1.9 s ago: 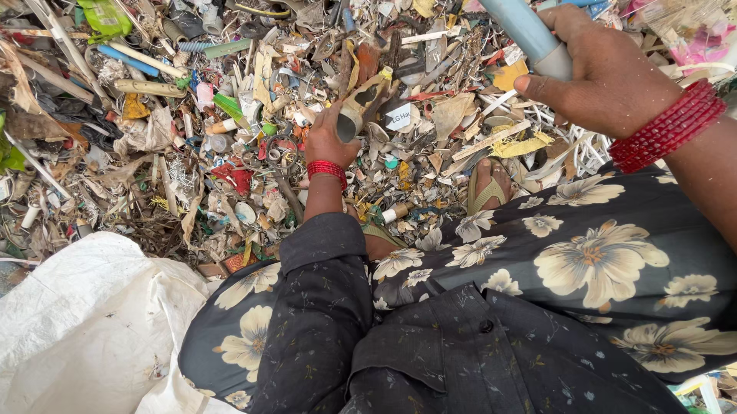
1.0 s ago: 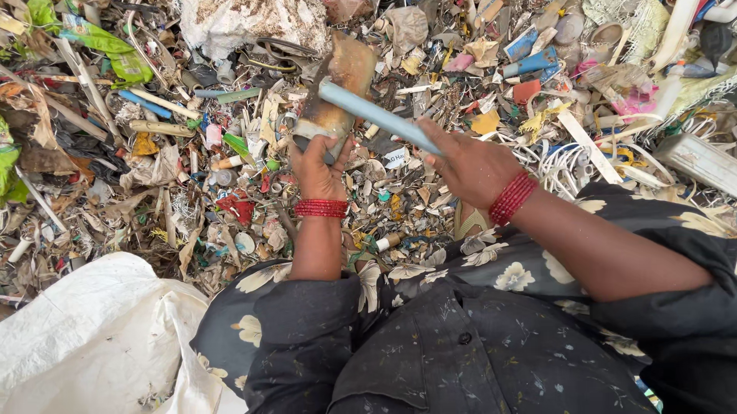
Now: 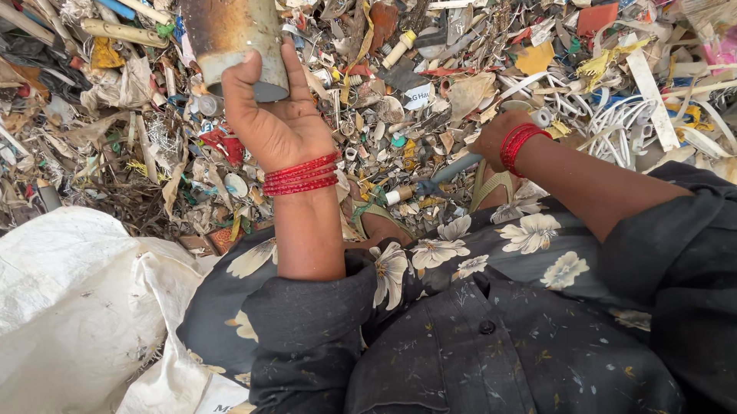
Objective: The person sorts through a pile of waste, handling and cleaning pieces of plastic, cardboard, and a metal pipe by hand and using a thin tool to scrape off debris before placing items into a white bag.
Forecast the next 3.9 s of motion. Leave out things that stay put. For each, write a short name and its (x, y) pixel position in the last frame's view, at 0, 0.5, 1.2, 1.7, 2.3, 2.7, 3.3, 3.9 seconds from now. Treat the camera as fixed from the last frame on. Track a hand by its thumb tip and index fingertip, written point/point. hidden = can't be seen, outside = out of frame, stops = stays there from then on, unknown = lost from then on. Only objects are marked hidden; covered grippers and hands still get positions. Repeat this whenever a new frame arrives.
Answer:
stained wide broken pipe piece: (234, 29) (227, 32) (248, 9) (259, 1) (270, 8) (284, 4) (307, 1) (444, 23)
thin blue-grey pipe: (472, 159) (531, 134) (512, 76) (446, 82) (412, 133) (450, 153) stops
flat grey scraper shard: hidden hidden hidden hidden hidden (454, 57) (473, 20) (529, 35)
left hand: (244, 59)/(245, 48) (236, 58)/(231, 36) (268, 62)/(265, 57) (286, 67)/(257, 60) (293, 67)/(270, 58) (304, 67)/(275, 58) (324, 61)/(290, 58) (411, 88)/(399, 67)
right hand: (498, 156)/(482, 154) (552, 134)/(558, 123) (524, 108)/(531, 87) (470, 115)/(464, 90) (436, 161)/(421, 133) (463, 65)/(458, 47) (484, 22)/(486, 6) (542, 43)/(540, 10)

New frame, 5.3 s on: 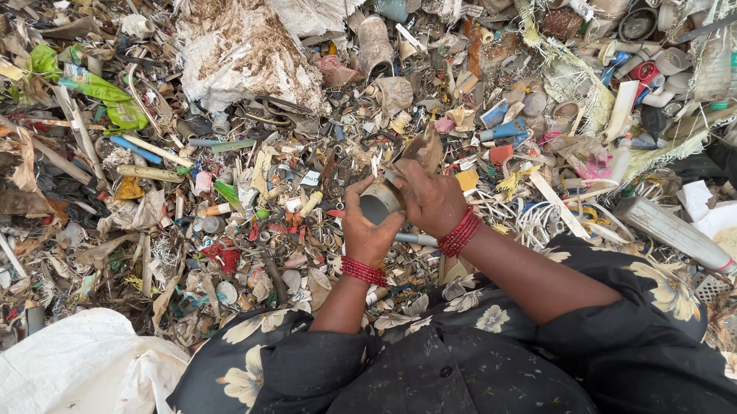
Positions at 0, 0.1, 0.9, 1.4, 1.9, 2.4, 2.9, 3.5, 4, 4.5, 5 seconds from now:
stained wide broken pipe piece: (402, 175) (398, 172) (395, 169) (406, 175) (401, 170) (394, 167) (394, 166) (393, 179) (395, 160) (394, 153) (416, 156)
flat grey scraper shard: (395, 178) (399, 165) (419, 131) (409, 159) (403, 165) (429, 132) (383, 188) (429, 142) (400, 176) (436, 147) (396, 185)
left hand: (400, 210)/(373, 176) (397, 209)/(369, 176) (377, 209)/(356, 180) (405, 214)/(375, 175) (403, 209)/(372, 171) (380, 210)/(355, 177) (378, 203)/(356, 175) (370, 213)/(355, 181) (380, 202)/(354, 166) (396, 213)/(369, 182) (391, 211)/(400, 198)
right hand: (408, 173)/(408, 155) (414, 167)/(414, 149) (427, 153)/(418, 129) (413, 162)/(413, 142) (413, 168)/(417, 146) (426, 157)/(426, 133) (410, 186)/(399, 161) (432, 164)/(425, 137) (417, 176)/(412, 153) (436, 155)/(440, 137) (426, 190)/(411, 170)

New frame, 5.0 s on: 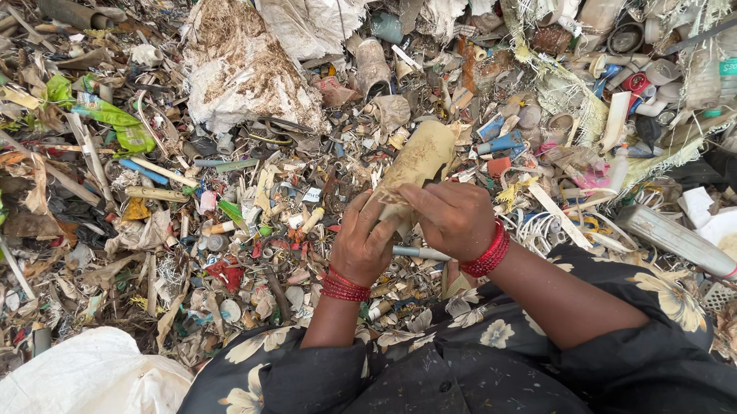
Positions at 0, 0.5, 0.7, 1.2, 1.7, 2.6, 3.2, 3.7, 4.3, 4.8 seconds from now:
stained wide broken pipe piece: (415, 170) (427, 187) (439, 183) (435, 159) (416, 174) (400, 178) (399, 184) (402, 188) (395, 188) (395, 179)
flat grey scraper shard: (395, 199) (436, 138) (463, 133) (499, 108) (465, 126) (378, 203) (437, 143) (383, 190) (427, 145) (401, 159)
left hand: (392, 225)/(399, 212) (409, 236)/(419, 230) (413, 239)/(424, 232) (386, 211)/(363, 200) (372, 204)/(381, 193) (390, 216)/(392, 207) (395, 221)/(392, 212) (402, 229)/(394, 229) (383, 213)/(385, 201) (372, 210)/(376, 195)
right hand: (425, 204)/(409, 184) (449, 150)/(445, 136) (465, 131)/(466, 114) (493, 108)/(501, 89) (472, 124)/(470, 109) (411, 188)/(397, 163) (434, 162)/(431, 134) (416, 189)/(394, 163) (425, 165)/(416, 136) (419, 180)/(401, 147)

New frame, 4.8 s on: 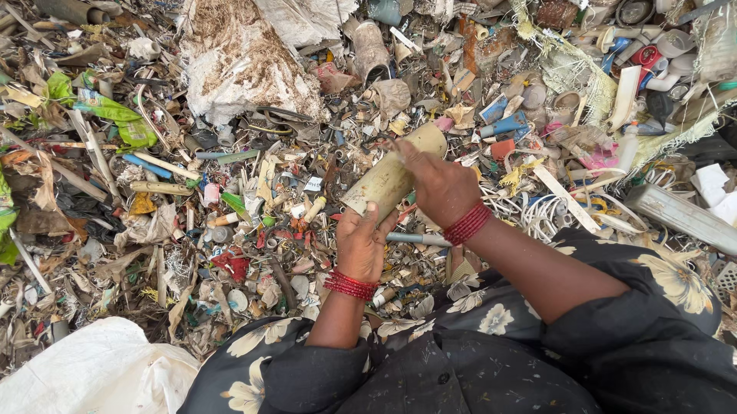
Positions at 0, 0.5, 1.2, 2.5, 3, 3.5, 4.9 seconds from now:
stained wide broken pipe piece: (394, 173) (398, 168) (395, 174) (380, 163) (386, 171) (384, 185) (410, 180)
flat grey scraper shard: (398, 153) (368, 200) (368, 191) (413, 127) (378, 169) (415, 160) (457, 148)
left hand: (370, 205)/(375, 190) (365, 203)/(370, 186) (359, 203)/(373, 193) (340, 202)/(353, 187) (379, 206)/(376, 189) (378, 206)/(384, 198) (364, 203)/(351, 176)
right hand: (417, 174)/(399, 140) (404, 198)/(378, 173) (404, 189)/(379, 158) (429, 156)/(421, 128) (404, 182)/(390, 149) (425, 168)/(421, 145) (449, 149)/(452, 132)

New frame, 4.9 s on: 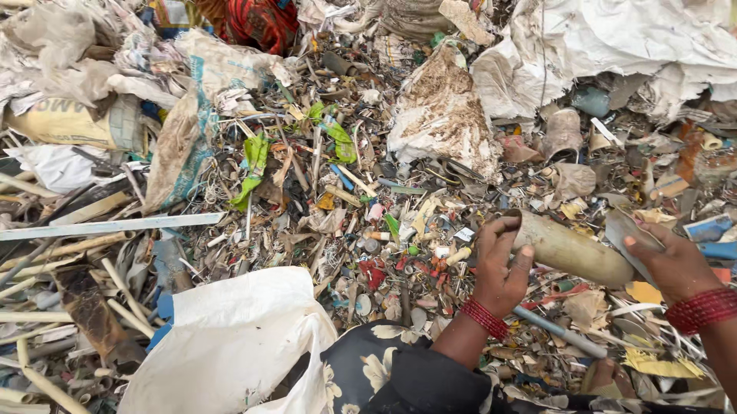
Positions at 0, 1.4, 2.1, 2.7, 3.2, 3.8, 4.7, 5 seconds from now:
stained wide broken pipe piece: (570, 250) (568, 246) (453, 228) (467, 232) (480, 236) (485, 226) (502, 237) (520, 245)
flat grey scraper shard: (630, 239) (641, 221) (551, 274) (542, 263) (536, 246) (557, 266) (549, 246) (551, 240)
left hand: (527, 247)/(520, 223) (571, 299)/(543, 217) (414, 224)/(444, 212) (453, 220)/(472, 219) (480, 225)/(484, 225) (493, 233)/(470, 212) (480, 225)/(505, 225) (498, 235)/(527, 236)
right hand: (621, 236)/(628, 222) (623, 237)/(622, 234) (561, 281)/(549, 255) (561, 270)/(547, 243) (549, 270)/(530, 251) (576, 270)/(560, 257) (566, 253)/(563, 238) (566, 257)/(566, 237)

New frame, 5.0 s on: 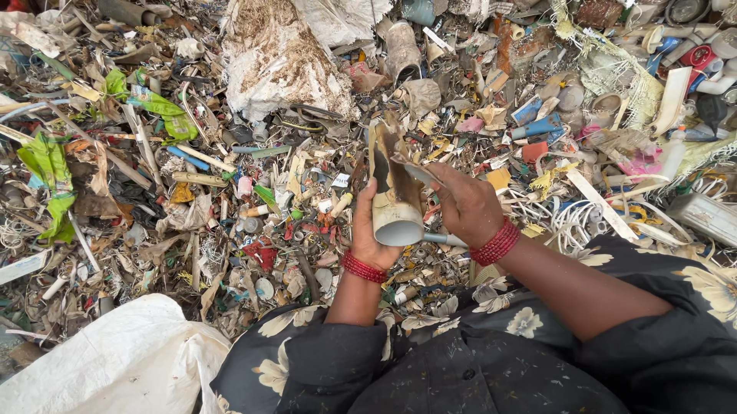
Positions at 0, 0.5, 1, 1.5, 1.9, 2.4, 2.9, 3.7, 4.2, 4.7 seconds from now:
stained wide broken pipe piece: (393, 184) (410, 184) (416, 192) (420, 190) (419, 193) (409, 177) (352, 154) (360, 194) (395, 195) (424, 199)
flat grey scraper shard: (417, 173) (410, 173) (406, 190) (424, 167) (433, 158) (395, 182) (418, 150) (460, 151) hidden hidden
left hand: (367, 180)/(397, 172) (380, 181)/(414, 186) (387, 185)/(421, 190) (388, 187)/(425, 192) (385, 194)/(424, 195) (379, 183)/(416, 181) (347, 185)/(361, 159) (352, 216)/(364, 197) (402, 216)/(407, 205) (421, 207)/(430, 200)
right hand: (435, 185)/(430, 165) (437, 185)/(426, 165) (438, 198)/(424, 176) (441, 184)/(435, 164) (443, 177)/(441, 159) (437, 198)/(421, 176) (450, 167)/(442, 148) (471, 168)/(469, 150) unknown

